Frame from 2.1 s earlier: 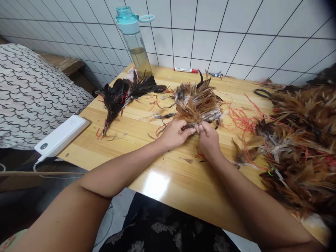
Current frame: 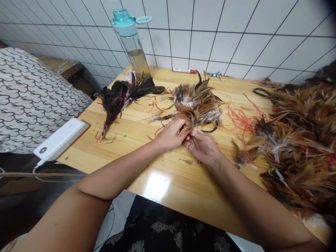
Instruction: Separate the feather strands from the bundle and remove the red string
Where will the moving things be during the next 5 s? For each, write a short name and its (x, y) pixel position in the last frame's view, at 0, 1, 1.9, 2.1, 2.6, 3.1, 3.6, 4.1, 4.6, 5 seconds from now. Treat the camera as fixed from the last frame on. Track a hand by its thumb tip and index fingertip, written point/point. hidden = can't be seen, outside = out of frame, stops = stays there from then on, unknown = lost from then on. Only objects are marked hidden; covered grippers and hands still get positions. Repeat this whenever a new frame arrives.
brown feather bundle: (188, 118) (190, 115) (197, 112) (196, 111) (199, 110) (194, 113) (189, 116) (184, 118) (183, 120) (196, 112)
left hand: (189, 128)/(187, 131) (187, 125)/(185, 128) (188, 123)/(182, 124) (181, 117)/(176, 118) (179, 109)/(174, 113) (195, 129)/(191, 130) (195, 127)/(190, 131) (193, 128)/(188, 129) (195, 131)/(189, 132) (186, 122)/(188, 119)
right hand: (188, 131)/(192, 133) (188, 127)/(190, 135) (191, 127)/(199, 131) (191, 127)/(199, 131) (193, 126)/(198, 128) (193, 125)/(194, 134) (188, 130)/(190, 139) (188, 127)/(185, 134) (185, 131)/(188, 137) (193, 125)/(200, 130)

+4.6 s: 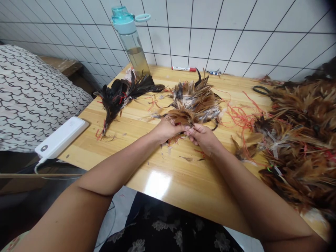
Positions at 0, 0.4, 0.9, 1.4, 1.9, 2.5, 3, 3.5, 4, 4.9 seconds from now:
brown feather bundle: (182, 118) (195, 110) (190, 114) (188, 114) (187, 116) (185, 118) (195, 111) stops
left hand: (195, 128)/(188, 130) (186, 120)/(188, 117) (182, 125)/(185, 124) (184, 125)/(187, 125) (186, 125)/(189, 122) (190, 126)/(193, 126) (181, 125)/(182, 127) (179, 128)/(180, 130) (171, 117)/(171, 119) (177, 132)/(184, 135)
right hand: (185, 129)/(187, 134) (192, 122)/(199, 128) (190, 124)/(192, 133) (189, 126)/(191, 134) (196, 124)/(196, 130) (192, 126)/(193, 133) (198, 120)/(200, 129) (199, 119)/(201, 128) (199, 119)/(200, 128) (197, 121)/(199, 129)

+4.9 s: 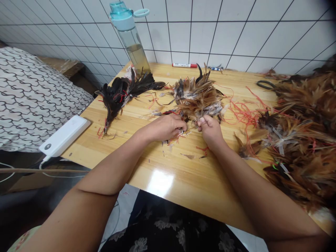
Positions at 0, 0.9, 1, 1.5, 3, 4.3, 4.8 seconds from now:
left hand: (179, 129)/(185, 132) (180, 131)/(183, 135) (181, 129)/(183, 132) (187, 123)/(187, 124) (186, 120)/(188, 121) (186, 121)/(188, 124) (194, 129)/(192, 133)
right hand: (198, 117)/(200, 126) (197, 116)/(200, 126) (197, 116)/(199, 127) (195, 118)/(198, 126) (196, 117)/(203, 124) (203, 117)/(203, 126) (202, 126)/(198, 128)

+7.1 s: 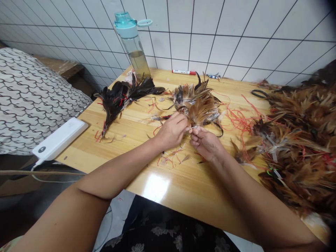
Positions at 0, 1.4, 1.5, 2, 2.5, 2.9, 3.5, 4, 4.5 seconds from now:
left hand: (188, 127)/(188, 131) (185, 128)/(190, 130) (186, 129)/(191, 131) (191, 129)/(190, 129) (191, 125)/(187, 122) (190, 124)/(188, 124) (191, 122)/(188, 122) (192, 129)/(191, 125) (191, 127)/(192, 126)
right hand: (191, 133)/(197, 132) (188, 135)/(192, 136) (189, 135)/(194, 138) (187, 134)/(189, 135) (187, 131)/(192, 135) (185, 132)/(190, 135) (185, 128)/(187, 134) (183, 135)/(189, 135) (184, 132)/(190, 134)

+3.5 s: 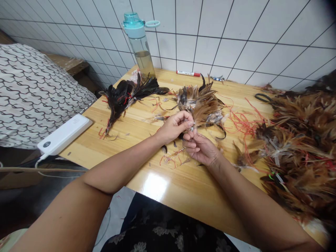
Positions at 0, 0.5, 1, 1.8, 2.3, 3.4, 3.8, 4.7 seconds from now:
left hand: (195, 123)/(192, 123) (197, 130)/(195, 126) (196, 128)/(196, 127) (195, 123)/(189, 127) (195, 128)/(195, 124) (196, 123)/(195, 125) (196, 121)/(196, 125) (193, 121)/(190, 118)
right hand: (189, 128)/(191, 135) (187, 136)/(192, 136) (188, 133)/(193, 135) (194, 132)/(196, 138) (193, 129)/(195, 134) (196, 134)/(195, 141) (199, 132)/(198, 140) (197, 132)/(197, 139)

